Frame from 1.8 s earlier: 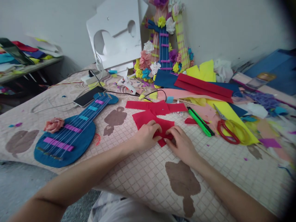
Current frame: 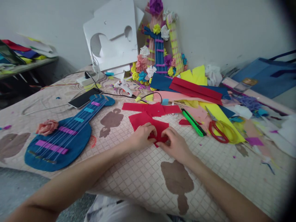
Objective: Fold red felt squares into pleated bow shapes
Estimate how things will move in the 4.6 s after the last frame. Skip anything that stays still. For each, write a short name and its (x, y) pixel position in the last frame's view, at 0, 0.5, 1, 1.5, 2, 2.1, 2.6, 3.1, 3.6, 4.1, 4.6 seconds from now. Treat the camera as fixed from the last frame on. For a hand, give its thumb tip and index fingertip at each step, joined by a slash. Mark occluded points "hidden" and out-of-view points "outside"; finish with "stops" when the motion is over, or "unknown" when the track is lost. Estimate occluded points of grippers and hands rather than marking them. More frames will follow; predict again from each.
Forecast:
folded red felt square: (159, 131) (158, 133) (160, 132) (168, 134) (169, 134) (171, 133) (169, 132) (162, 134) stops
left hand: (154, 140)/(155, 137) (146, 126)/(145, 126) (153, 131)/(151, 121) (158, 139)/(157, 135) (163, 135)/(163, 125) (163, 123)/(161, 123) (163, 131)/(160, 129) (154, 124)/(153, 124) (159, 144)/(162, 132) (154, 140)/(156, 142) (157, 138)/(160, 140)
right hand: (160, 141)/(163, 138) (167, 126)/(168, 127) (162, 127)/(164, 123) (176, 129)/(175, 122) (174, 130)/(177, 125) (176, 129)/(179, 123) (176, 130)/(176, 130) (178, 137)/(170, 130) (176, 140)/(171, 140) (177, 143)/(172, 145) (169, 141)/(170, 142)

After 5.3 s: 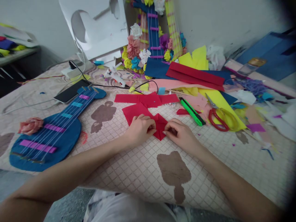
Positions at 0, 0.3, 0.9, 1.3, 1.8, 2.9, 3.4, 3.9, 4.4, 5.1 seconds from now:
left hand: (154, 129)/(153, 131) (155, 130)/(154, 131) (155, 130)/(154, 131) (155, 129)/(154, 131) (155, 130)/(154, 131) (155, 130)/(154, 131) (155, 129)/(155, 131) (157, 133)/(155, 131) (161, 146)/(155, 131) (155, 130)/(154, 131)
right hand: (165, 132)/(167, 133) (165, 132)/(166, 133) (165, 132)/(167, 133) (165, 131)/(167, 133) (164, 131)/(166, 132) (165, 131)/(166, 133) (165, 131)/(164, 130) (165, 132)/(163, 133) (163, 141)/(163, 133) (165, 131)/(165, 133)

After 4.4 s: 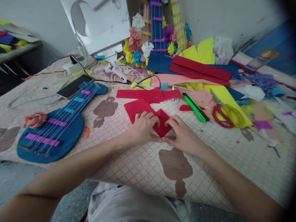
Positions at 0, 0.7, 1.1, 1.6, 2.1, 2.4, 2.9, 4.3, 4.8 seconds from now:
left hand: (163, 142)/(157, 127) (157, 125)/(156, 127) (156, 125)/(156, 127) (157, 126)/(158, 127) (157, 128)/(157, 126) (156, 126)/(157, 124) (162, 130)/(164, 132) (149, 117)/(150, 109) (151, 119)/(155, 121)
right hand: (165, 137)/(165, 129) (167, 127)/(167, 128) (167, 127)/(167, 128) (167, 130)/(165, 128) (162, 135)/(164, 128) (160, 133)/(164, 128) (161, 133)/(165, 129) (170, 120)/(174, 121) (177, 119)/(169, 119)

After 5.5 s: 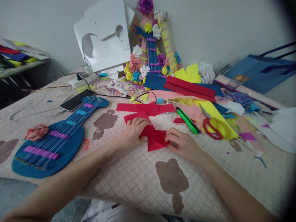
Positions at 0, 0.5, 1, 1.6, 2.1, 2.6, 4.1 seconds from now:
left hand: (142, 136)/(151, 127) (154, 139)/(150, 132) (150, 139)/(152, 137) (151, 140)/(150, 139) stops
right hand: (169, 142)/(166, 144) (166, 143)/(164, 144) (167, 143)/(165, 142) (166, 143)/(164, 145) (166, 142)/(166, 144) (164, 141)/(166, 143) (161, 140)/(160, 140)

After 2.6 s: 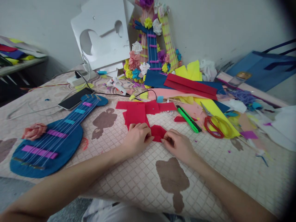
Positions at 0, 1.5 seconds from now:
right hand: (164, 139)/(166, 142) (162, 139)/(161, 139)

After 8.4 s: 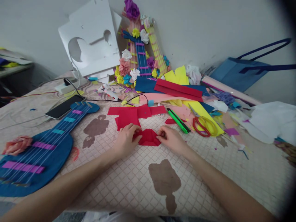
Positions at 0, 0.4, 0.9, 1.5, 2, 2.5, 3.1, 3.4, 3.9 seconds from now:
folded red felt square: (149, 138) (149, 139) (149, 131) (148, 138) (151, 142) stops
left hand: (139, 136)/(141, 132) (144, 135)/(145, 130) (146, 130)/(143, 130) (139, 136)/(143, 134) (143, 143)/(149, 132) (144, 145)/(149, 138) (144, 145)/(144, 145) (144, 145)/(144, 144) (145, 147)/(145, 147)
right hand: (158, 137)/(160, 137) (158, 135)/(158, 134) (156, 137)/(157, 135) (159, 142)/(155, 144) (162, 142)/(153, 136) (161, 150)/(154, 147) (160, 149)/(157, 151) (161, 148)/(157, 147) (161, 147)/(159, 149)

